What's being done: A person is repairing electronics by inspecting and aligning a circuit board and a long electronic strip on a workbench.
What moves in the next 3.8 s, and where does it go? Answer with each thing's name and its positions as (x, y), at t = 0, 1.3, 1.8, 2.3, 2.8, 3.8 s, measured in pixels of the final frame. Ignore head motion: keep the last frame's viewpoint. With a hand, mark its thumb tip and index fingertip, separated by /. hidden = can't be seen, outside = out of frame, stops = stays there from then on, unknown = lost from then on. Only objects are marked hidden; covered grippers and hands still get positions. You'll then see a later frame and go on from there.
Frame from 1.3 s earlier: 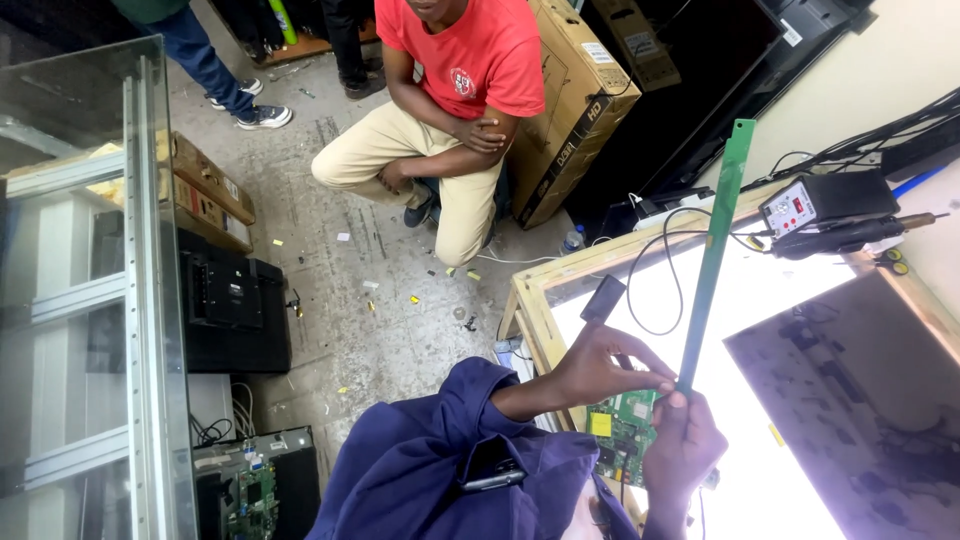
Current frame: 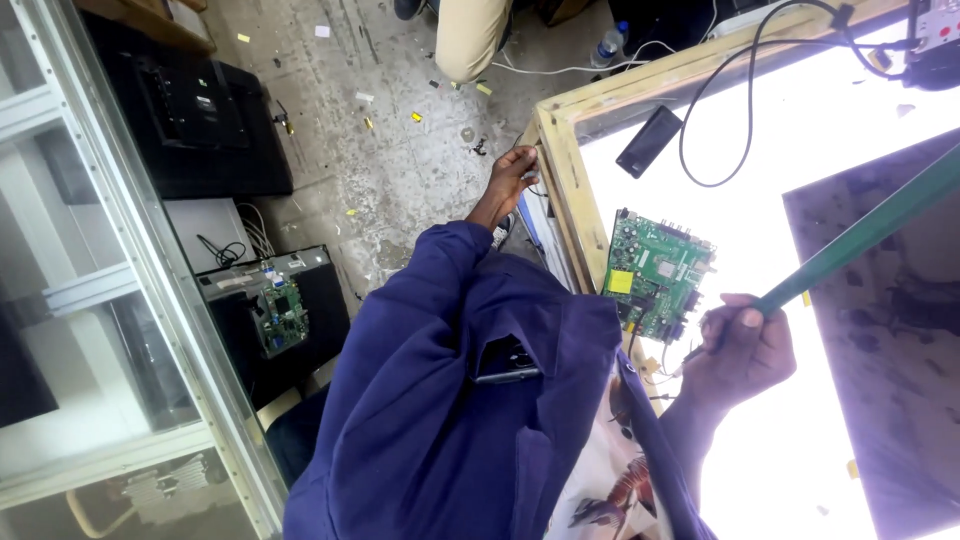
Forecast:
long green circuit strip: (847, 247) (838, 234) (732, 146) (748, 121) (744, 237) (797, 146)
left hand: (534, 151)/(535, 151) (540, 157)/(546, 150) (509, 122)/(523, 109) (738, 196)/(782, 180) (845, 166)/(863, 173) (779, 133)/(940, 118)
right hand: (760, 314)/(727, 301) (747, 307)/(719, 294) (684, 282)/(668, 248) (689, 288)/(692, 245) (680, 331)/(687, 307) (750, 334)/(788, 295)

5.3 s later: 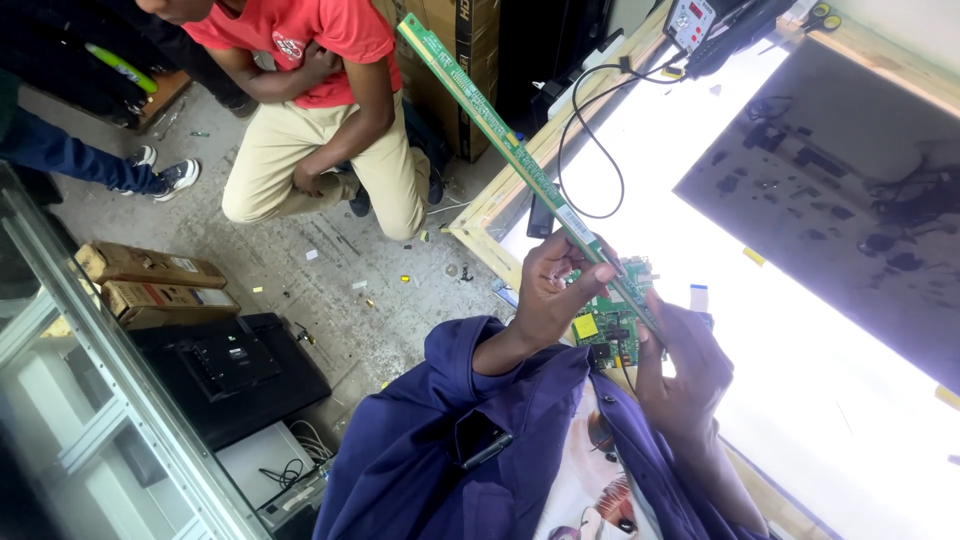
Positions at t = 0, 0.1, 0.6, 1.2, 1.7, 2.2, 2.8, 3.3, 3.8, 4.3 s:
long green circuit strip: (542, 185) (537, 192) (543, 212) (554, 235) (515, 231) (554, 244) (571, 259) (603, 243) (706, 206) (762, 249)
left hand: (609, 272)/(613, 256) (598, 270)/(607, 254) (574, 260)/(597, 236) (573, 275)/(591, 249) (594, 286)/(609, 294) (620, 288)/(631, 304) (622, 290)/(628, 305) (650, 274)/(655, 292) (711, 239)/(718, 259) (725, 271)/(721, 261)
right hand: (647, 324)/(649, 294) (650, 324)/(652, 295) (656, 324)/(654, 302) (658, 326)/(655, 303) (637, 339)/(628, 316) (687, 358)/(673, 326) (740, 286)/(758, 265) (742, 284)/(754, 266) (755, 265)/(758, 262) (754, 273)/(759, 279)

